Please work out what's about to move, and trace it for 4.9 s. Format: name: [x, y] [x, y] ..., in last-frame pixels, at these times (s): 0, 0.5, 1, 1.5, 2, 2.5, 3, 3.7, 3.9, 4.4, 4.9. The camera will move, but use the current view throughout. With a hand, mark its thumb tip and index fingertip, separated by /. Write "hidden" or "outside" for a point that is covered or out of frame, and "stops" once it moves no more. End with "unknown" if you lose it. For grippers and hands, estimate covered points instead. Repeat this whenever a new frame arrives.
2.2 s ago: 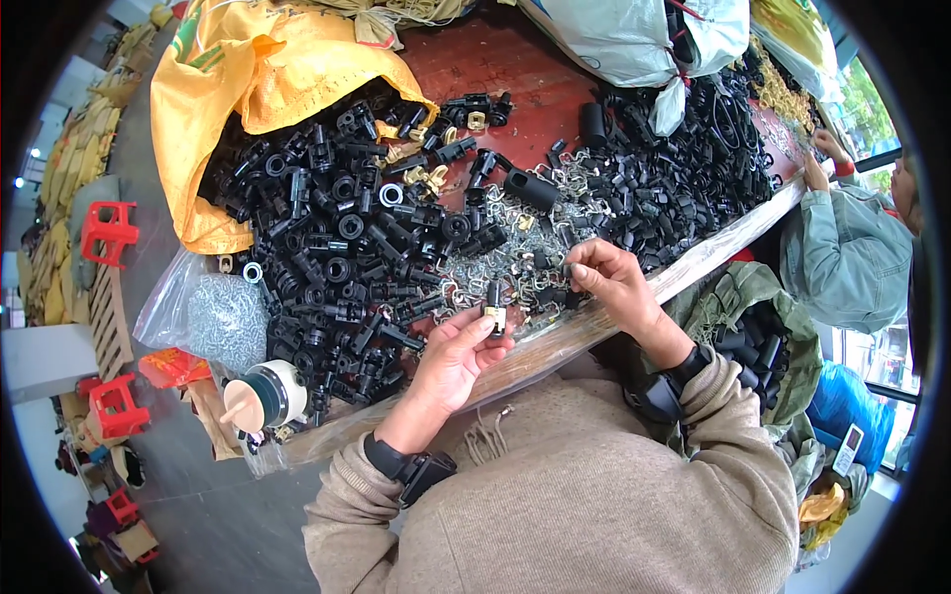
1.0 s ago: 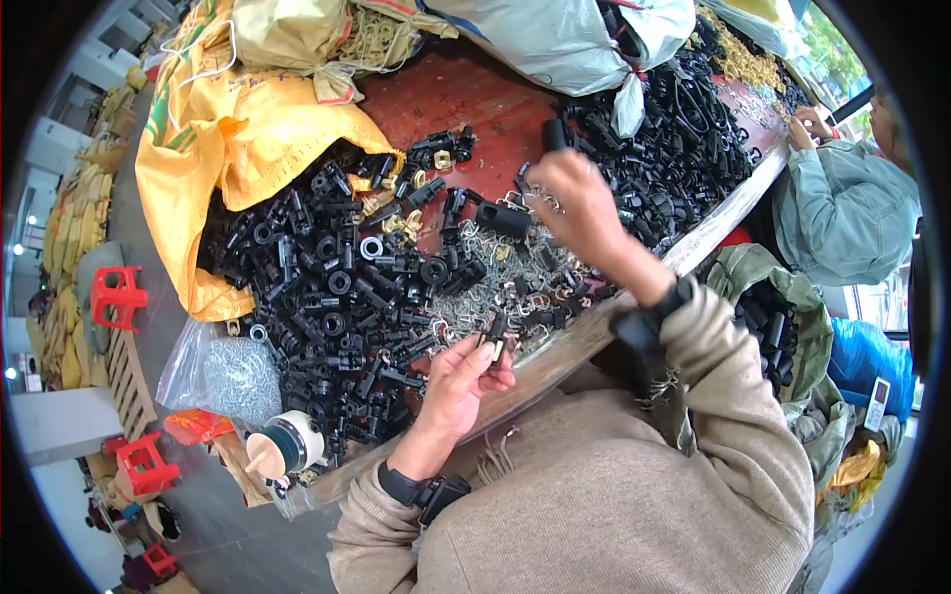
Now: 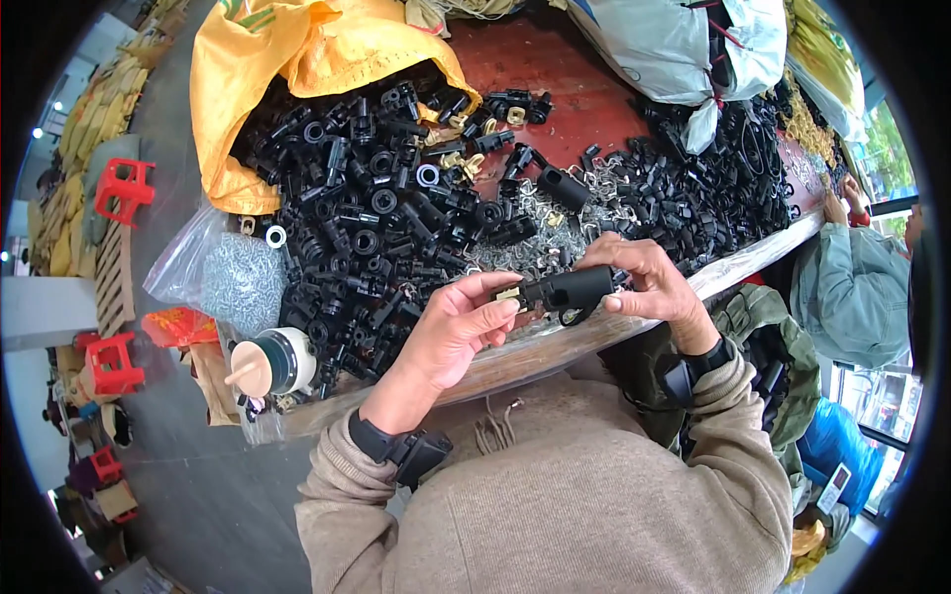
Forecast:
black plastic core with brass fitting: [522, 294] [510, 306] [502, 302] [512, 306] hidden hidden hidden hidden hidden hidden hidden
black cylindrical sleeve: [576, 288] [557, 304] [538, 307] [542, 336] [558, 322] [754, 359] hidden hidden hidden hidden hidden
black plastic core: [513, 232] [513, 232] [513, 232] [513, 232] [513, 232] [513, 232] [480, 245] [438, 263] [442, 271] [474, 298] [489, 294]
left hand: [512, 304]/[517, 281] [519, 318]/[519, 296] [504, 301]/[506, 281] [528, 330]/[498, 258] [543, 343]/[509, 275] [513, 285]/[494, 240] [516, 241]/[523, 210] [440, 264]/[437, 247] [451, 277]/[453, 260] [505, 309]/[501, 287] [518, 294]/[513, 296]
right hand: [608, 311]/[586, 267] [590, 332]/[565, 288] [560, 332]/[546, 291] [552, 397]/[526, 273] [562, 348]/[544, 291] [739, 358]/[752, 343] [599, 295]/[600, 291] [570, 292]/[566, 278] [562, 286]/[561, 268] [527, 298]/[521, 288] [531, 299]/[524, 288]

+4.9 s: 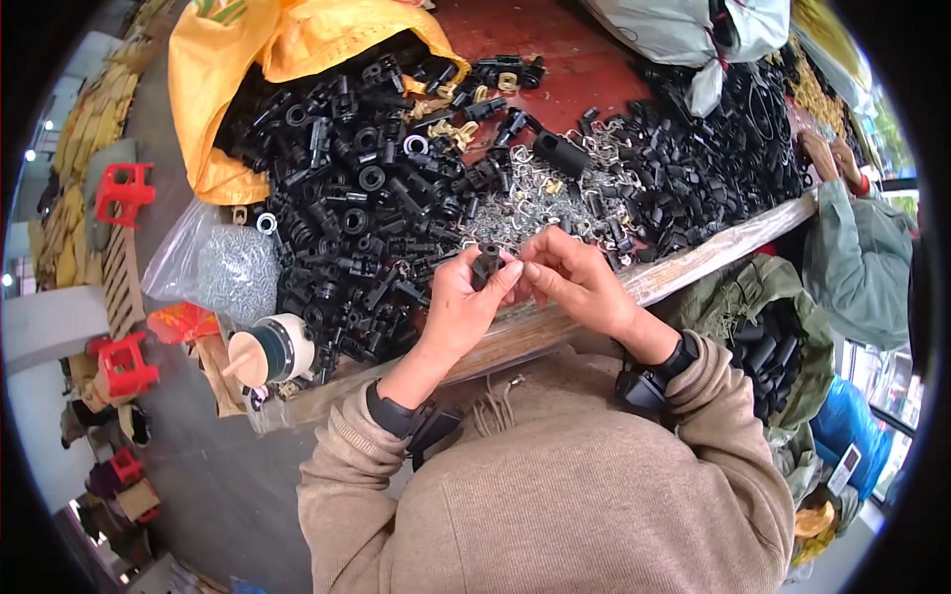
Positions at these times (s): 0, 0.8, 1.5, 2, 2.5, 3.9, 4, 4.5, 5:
black plastic core: [486, 267] [515, 269] [525, 285] [500, 275] [486, 274] [513, 259] [512, 260] [504, 250] [498, 247]
bent wire clip: hidden hidden hidden hidden hidden hidden hidden [529, 251] [540, 233]
left hand: [516, 266]/[511, 268] [500, 270]/[526, 261] [521, 296]/[538, 286] [488, 284]/[505, 274] [480, 280]/[494, 273] [496, 265]/[515, 253] [497, 267]/[515, 253] [489, 273]/[504, 256] [482, 264]/[499, 245]
right hand: [530, 271]/[522, 260] [544, 289]/[538, 277] [537, 309]/[540, 299] [558, 247]/[555, 220] [549, 238]/[556, 233] [539, 271]/[529, 249] [537, 265]/[528, 242] [531, 257]/[531, 252] [543, 230]/[544, 241]

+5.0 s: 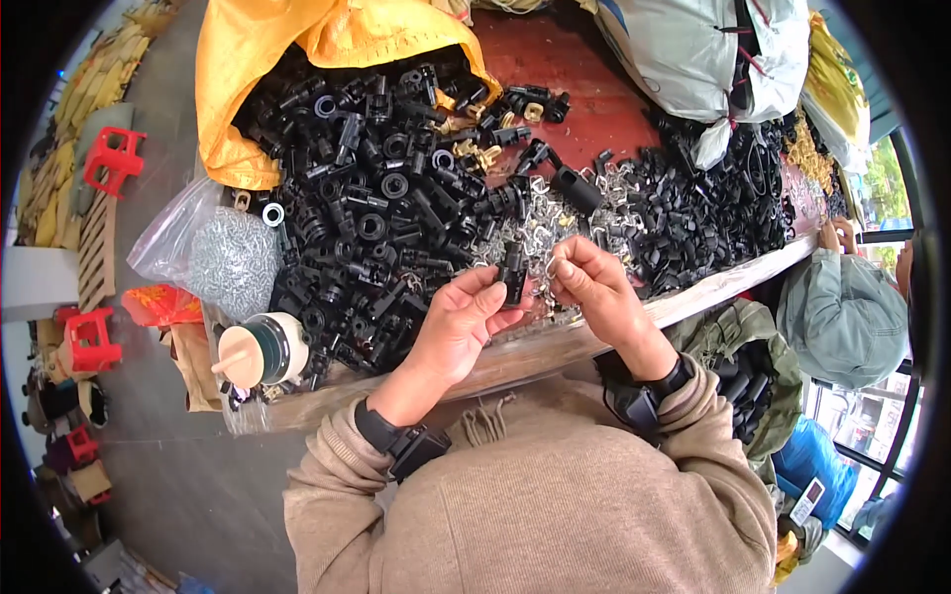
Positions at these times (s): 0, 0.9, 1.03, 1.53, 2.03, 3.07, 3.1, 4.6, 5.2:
black plastic core: [513, 275] [527, 288] [526, 289] [510, 296] [493, 285] [518, 280] [518, 281] [524, 282] [538, 304]
small brass fitting: hidden hidden hidden hidden [523, 174] [543, 283] [538, 286] [524, 291] [522, 301]
small black plastic button: hidden hidden hidden hidden hidden hidden hidden [620, 232] [576, 264]
left hand: [497, 289]/[512, 273] [511, 307]/[525, 293] [512, 309]/[525, 295] [502, 312]/[514, 300] [482, 302]/[497, 292] [505, 297]/[514, 282] [506, 298]/[515, 283] [518, 296]/[527, 288] [522, 317]/[539, 314]
right hand: [557, 264]/[555, 273] [544, 307]/[546, 303] [542, 313]/[544, 309] [514, 204]/[517, 191] [521, 188]/[517, 172] [557, 270]/[550, 268] [553, 273]/[546, 272] [630, 245]/[626, 229] [532, 340]/[541, 303]

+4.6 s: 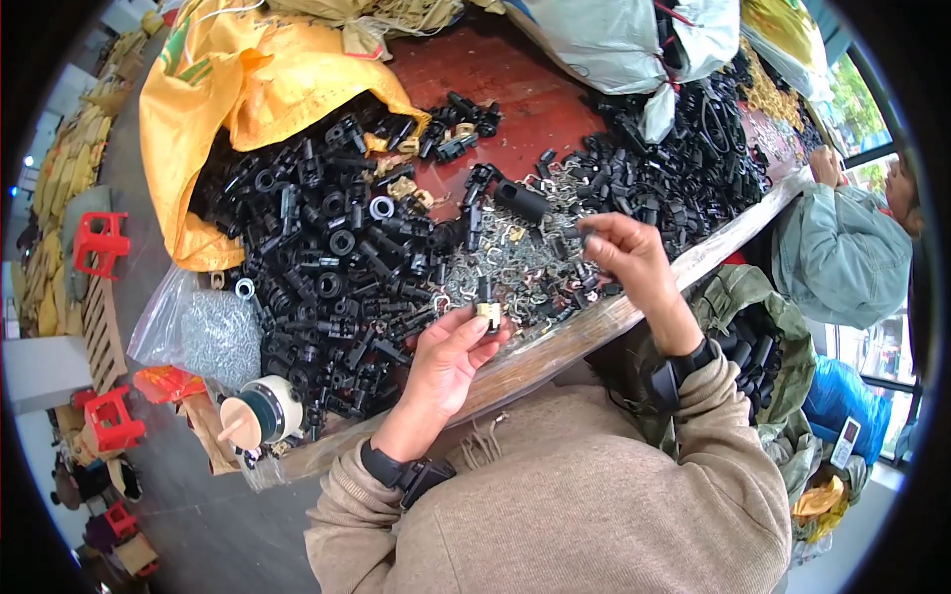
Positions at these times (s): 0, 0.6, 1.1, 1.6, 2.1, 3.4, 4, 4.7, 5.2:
black cylindrical sleeve: [522, 200] [522, 200] [522, 200] [530, 229] [527, 323] [509, 346] [540, 346] hidden hidden
black plastic core: [486, 304] [503, 324] [495, 320] [459, 297] [480, 326] hidden hidden hidden hidden
small brass fitting: [487, 313] [488, 323] [488, 331] [452, 308] [477, 325] hidden hidden hidden hidden
small black plastic button: [578, 232] [536, 275] [499, 313] [463, 288] hidden hidden hidden hidden hidden
left hand: [480, 320]/[491, 309] [488, 341]/[508, 333] [478, 329]/[497, 330] [450, 308]/[459, 294] [480, 331]/[483, 310] [497, 355]/[461, 283] [513, 367]/[490, 299] [493, 333]/[492, 302] [478, 329]/[478, 300]
right hand: [590, 243]/[584, 227] [502, 361]/[502, 324] [548, 287]/[550, 267] [536, 249]/[530, 208] [525, 349]/[505, 307] [526, 401]/[470, 305] [562, 374]/[504, 316] [689, 339]/[697, 304] [499, 182]/[490, 168]

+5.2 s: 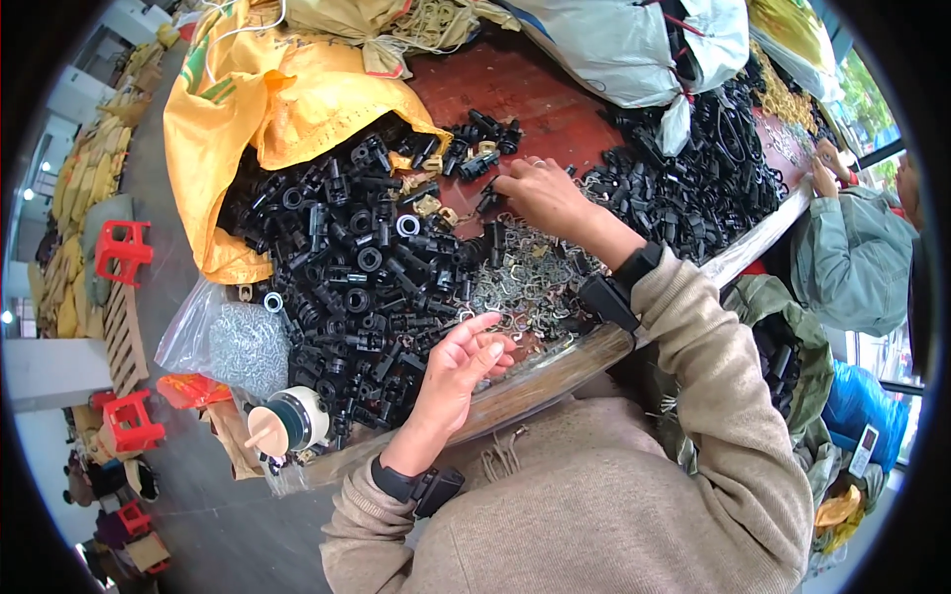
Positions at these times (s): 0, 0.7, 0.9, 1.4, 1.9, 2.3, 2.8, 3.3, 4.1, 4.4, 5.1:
black plastic core: [492, 195] [461, 331] [460, 335] [457, 356] [438, 328] [457, 307] [484, 319] [510, 331] [527, 340] [527, 346] [534, 342]
left hand: [496, 345]/[496, 316] [457, 341]/[469, 327] [455, 342]/[466, 333] [485, 357]/[477, 354] [471, 328]/[466, 310] [494, 303]/[478, 298] [461, 280]/[462, 293] [492, 319]/[519, 304] [508, 337]/[531, 328] [512, 344]/[531, 334] [523, 349]/[541, 338]
right hand: [513, 201]/[504, 187] [525, 338]/[519, 324] [528, 327]/[526, 321] [529, 333]/[526, 323] [488, 320]/[490, 309] [482, 299]/[488, 295] [491, 310]/[499, 304] [544, 334]/[535, 330] [539, 352]/[544, 347] [538, 362]/[541, 354] [559, 341]/[560, 333]

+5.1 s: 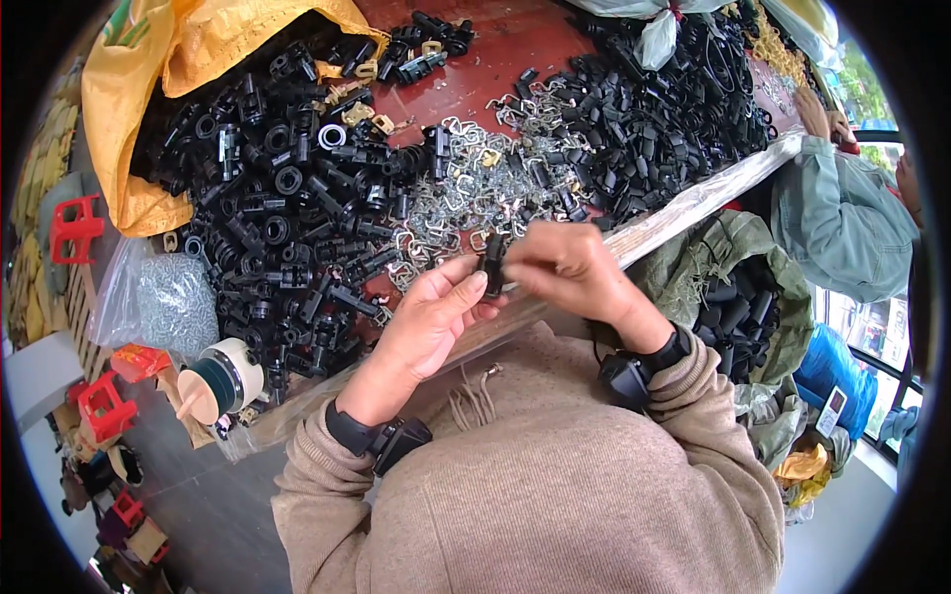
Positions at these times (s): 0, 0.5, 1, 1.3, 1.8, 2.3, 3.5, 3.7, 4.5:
black plastic core: [492, 266] [417, 249] [416, 264] [421, 264] [420, 260] [436, 260] [470, 254] [470, 254] [443, 255]
bent wire clip: hidden hidden hidden hidden [491, 234] [476, 253] hidden hidden hidden
left hand: [478, 275]/[501, 262] [406, 265]/[427, 249] [402, 279]/[424, 264] [407, 278]/[428, 265] [408, 276]/[429, 263] [420, 277]/[444, 257] [452, 271]/[469, 257] [455, 273]/[471, 259] [435, 274]/[449, 260]
right hand: [523, 266]/[523, 256] [516, 238]/[510, 222] [494, 248]/[491, 236] [505, 243]/[501, 234] [505, 232]/[505, 226] [485, 254]/[494, 261] [486, 274]/[487, 267] [490, 273]/[488, 271] [528, 234]/[540, 214]

